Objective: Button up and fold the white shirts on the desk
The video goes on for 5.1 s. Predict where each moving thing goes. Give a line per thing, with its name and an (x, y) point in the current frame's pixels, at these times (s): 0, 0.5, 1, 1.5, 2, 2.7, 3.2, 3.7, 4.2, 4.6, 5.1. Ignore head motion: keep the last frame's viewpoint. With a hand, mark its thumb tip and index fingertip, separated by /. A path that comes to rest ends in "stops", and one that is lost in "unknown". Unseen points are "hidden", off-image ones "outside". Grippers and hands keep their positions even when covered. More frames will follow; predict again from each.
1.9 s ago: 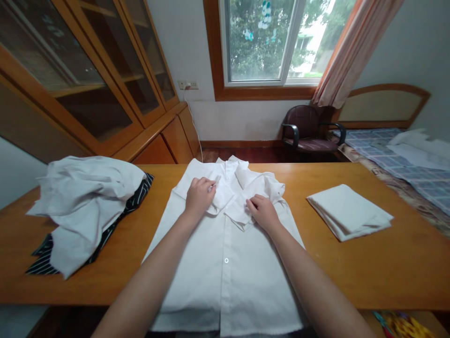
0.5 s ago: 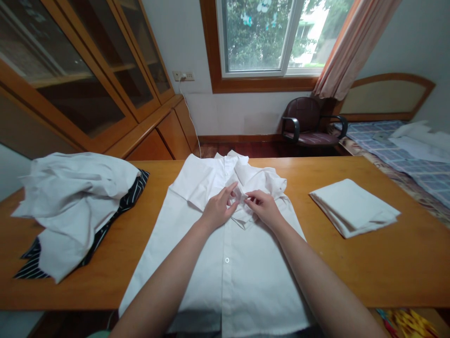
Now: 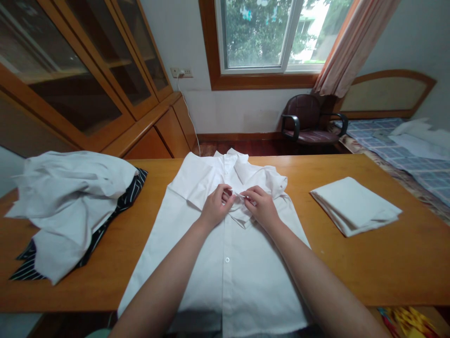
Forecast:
left hand: (234, 197)/(231, 191) (233, 196)/(232, 189) (231, 195)/(229, 191) (230, 194)/(228, 190) (230, 194)/(228, 190) (229, 194)/(231, 192) (229, 193)/(232, 191) (230, 194)/(234, 193) (238, 202)/(233, 192) (235, 200)/(235, 204) (229, 199)/(226, 205)
right hand: (246, 199)/(240, 197) (246, 196)/(241, 195) (240, 202)/(237, 198) (254, 199)/(248, 198) (251, 207)/(248, 207) (246, 206)/(244, 199) (248, 196)/(249, 199) (245, 195)/(247, 192) (240, 202)/(241, 197) (240, 202)/(241, 201) (246, 193)/(249, 194)

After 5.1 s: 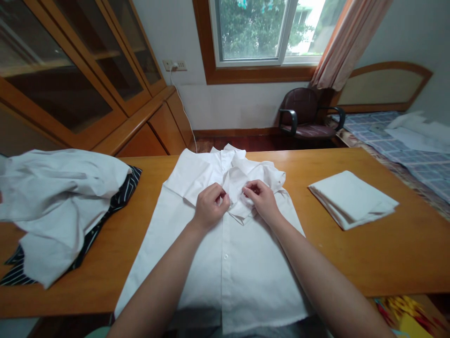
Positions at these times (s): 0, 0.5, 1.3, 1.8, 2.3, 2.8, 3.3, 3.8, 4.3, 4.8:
left hand: (226, 196)/(223, 202) (237, 197)/(236, 202) (237, 197)/(234, 202) (238, 201)/(241, 200) (239, 198)/(239, 199) (239, 199)/(239, 200) (238, 196)/(237, 198) (237, 196)/(237, 199) (238, 196)/(235, 202) (235, 197)/(239, 198)
right hand: (243, 189)/(246, 190) (241, 191)/(242, 192) (241, 193)/(242, 194) (242, 195)/(243, 198) (244, 197)/(246, 200) (241, 195)/(241, 197) stops

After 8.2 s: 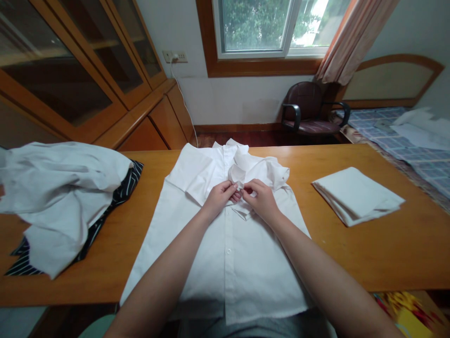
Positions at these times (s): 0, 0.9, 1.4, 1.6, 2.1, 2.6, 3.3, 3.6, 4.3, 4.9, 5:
left hand: (240, 185)/(238, 193) (239, 184)/(234, 193) (239, 184)/(235, 193) (239, 184)/(235, 194) (242, 190)/(237, 194) (239, 188)/(239, 192) (239, 188)/(239, 184) (242, 196)/(240, 188) (237, 191)/(240, 193) (240, 190)/(243, 188) (240, 190)/(245, 183)
right hand: (243, 191)/(241, 193) (240, 192)/(240, 195) (241, 192)/(239, 193) (241, 191)/(240, 193) (243, 188)/(243, 191) (244, 187)/(245, 190) (248, 183)/(250, 180) (248, 184)/(248, 178) (249, 183)/(252, 181) (245, 186)/(249, 182) (245, 186)/(248, 186)

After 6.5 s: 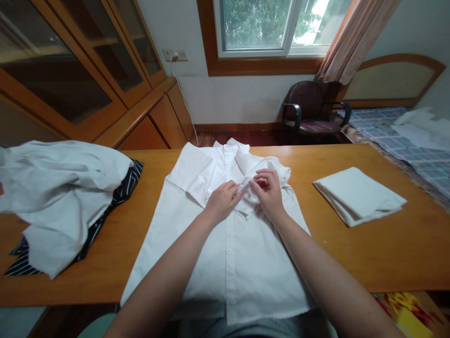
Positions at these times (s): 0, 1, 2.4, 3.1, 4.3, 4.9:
left hand: (242, 192)/(242, 195) (238, 190)/(238, 191) (240, 188)/(236, 191) (242, 192)/(238, 187) (155, 175)/(137, 169) (227, 201)/(224, 204)
right hand: (251, 182)/(255, 180) (246, 187)/(246, 186) (238, 195)/(246, 201) (251, 181)/(251, 184) (249, 201)/(243, 200) (256, 189)/(252, 187)

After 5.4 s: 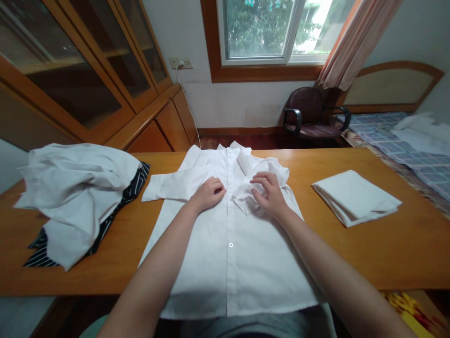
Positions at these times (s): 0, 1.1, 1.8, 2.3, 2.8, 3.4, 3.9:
left hand: (225, 191)/(223, 195) (227, 208)/(226, 209) stops
right hand: (253, 191)/(250, 185) (230, 210)/(232, 209) (231, 209)/(232, 210) (231, 208)/(232, 210) (256, 185)/(251, 185) (259, 184)/(255, 184) (255, 207)/(246, 201)

